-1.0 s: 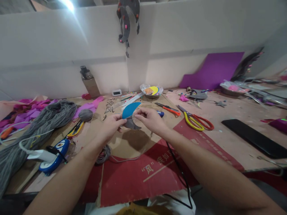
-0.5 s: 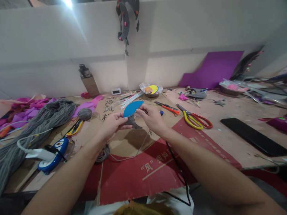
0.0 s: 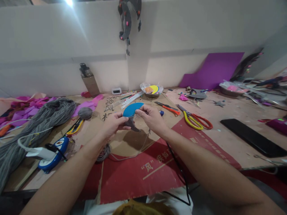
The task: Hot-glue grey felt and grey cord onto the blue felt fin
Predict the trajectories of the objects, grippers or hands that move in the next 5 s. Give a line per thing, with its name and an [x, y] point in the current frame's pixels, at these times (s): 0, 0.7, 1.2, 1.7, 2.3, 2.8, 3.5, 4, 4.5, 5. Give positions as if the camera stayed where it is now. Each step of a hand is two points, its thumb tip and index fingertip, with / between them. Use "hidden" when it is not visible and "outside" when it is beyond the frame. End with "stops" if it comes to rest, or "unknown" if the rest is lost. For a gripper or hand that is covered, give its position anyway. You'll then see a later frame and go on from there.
blue crescent fin partly wrapped in grey: [131, 114] [134, 111] [132, 110] [129, 109] [127, 109] [132, 111] stops
left hand: [132, 118]/[132, 117] [134, 119]/[134, 115] [129, 114]/[128, 115] [128, 114]/[127, 112] [126, 113]/[124, 113] [131, 114]/[129, 115] [127, 115]/[124, 114] [128, 113]/[126, 114] [126, 114]/[125, 115] [124, 107]/[130, 111]
right hand: [136, 110]/[141, 116] [136, 110]/[141, 115] [135, 110]/[136, 118] [137, 106]/[136, 113] [128, 121]/[126, 126] [129, 117]/[133, 118] [133, 114]/[134, 121] [135, 112]/[136, 120] unknown

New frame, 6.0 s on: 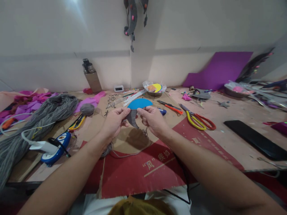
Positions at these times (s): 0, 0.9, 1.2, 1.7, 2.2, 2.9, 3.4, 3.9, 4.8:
blue crescent fin partly wrapped in grey: [135, 108] [135, 108] [134, 110] [136, 108] [134, 110] [132, 112] stops
left hand: [132, 109]/[132, 113] [133, 111]/[132, 112] [131, 112]/[129, 113] [131, 111]/[133, 111] [131, 113]/[129, 113] [130, 115]/[130, 116] [132, 114]/[131, 115] stops
right hand: [137, 108]/[141, 113] [137, 110]/[141, 115] [135, 112]/[140, 117] [138, 109]/[143, 115] [135, 112]/[139, 118] [133, 115]/[136, 108] [135, 116]/[137, 117] [136, 117]/[137, 119] [134, 116]/[136, 113]

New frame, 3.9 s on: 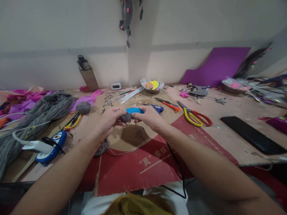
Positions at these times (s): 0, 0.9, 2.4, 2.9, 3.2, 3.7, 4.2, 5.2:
blue crescent fin partly wrapped in grey: [130, 112] [129, 110] [115, 98] [115, 99] [116, 101] [118, 101] [118, 101] [115, 97]
blue hot glue gun: [158, 109] [158, 109] [154, 109] [159, 94] [148, 98] [143, 102] [143, 103] [148, 101]
left hand: [129, 111]/[128, 114] [129, 110]/[125, 111] [112, 100]/[108, 100] [112, 101]/[111, 102] [116, 102]/[113, 104] [118, 103]/[116, 104] [119, 103]/[116, 105] [111, 100]/[110, 101]
right hand: [132, 115]/[133, 117] [130, 113]/[132, 110] [155, 114]/[156, 113] [153, 105]/[155, 98] [145, 111]/[145, 102] [143, 113]/[142, 101] [143, 113]/[141, 102] [146, 110]/[146, 100]

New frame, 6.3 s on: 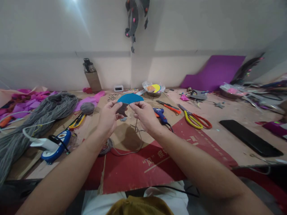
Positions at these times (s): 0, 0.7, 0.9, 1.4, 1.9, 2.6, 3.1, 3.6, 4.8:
blue crescent fin partly wrapped in grey: [126, 101] [127, 102] [131, 102] [131, 104] [132, 104] [133, 101] [134, 104] [133, 104] [126, 112]
left hand: [124, 103]/[121, 104] [122, 105]/[121, 105] [126, 104]/[127, 105] [129, 107]/[130, 109] [129, 106]/[130, 107] [123, 102]/[123, 105] [128, 105]/[127, 110] [124, 108]/[127, 102] [127, 106]/[124, 104]
right hand: [129, 104]/[131, 106] [129, 105]/[133, 108] [133, 103]/[138, 108] [133, 106]/[136, 109] [137, 105]/[143, 108] [137, 102]/[143, 106] [136, 105]/[143, 108] [137, 105]/[143, 107] [130, 113]/[132, 116]

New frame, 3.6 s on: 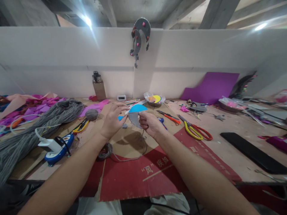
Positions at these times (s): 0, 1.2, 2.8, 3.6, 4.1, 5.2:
blue crescent fin partly wrapped in grey: [135, 112] [128, 119] [124, 111] [133, 109] [135, 109] [131, 114]
left hand: [127, 114]/[130, 109] [129, 113]/[127, 111] [126, 111]/[124, 113] [120, 107]/[125, 118] unknown
right hand: [139, 113]/[144, 115] [132, 120]/[133, 123] [138, 115]/[138, 115] [142, 108]/[141, 111] [143, 107]/[143, 110] [139, 112]/[138, 114]

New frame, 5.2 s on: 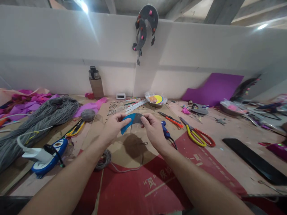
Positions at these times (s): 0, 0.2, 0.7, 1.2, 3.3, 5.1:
blue crescent fin partly wrapped in grey: [132, 118] [131, 117] [131, 115] [129, 111] hidden [113, 113]
right hand: [141, 116]/[140, 119] [149, 111]/[140, 116] [140, 117]/[139, 117] [149, 106]/[138, 110] [158, 116]/[154, 119] [126, 151]/[126, 145]

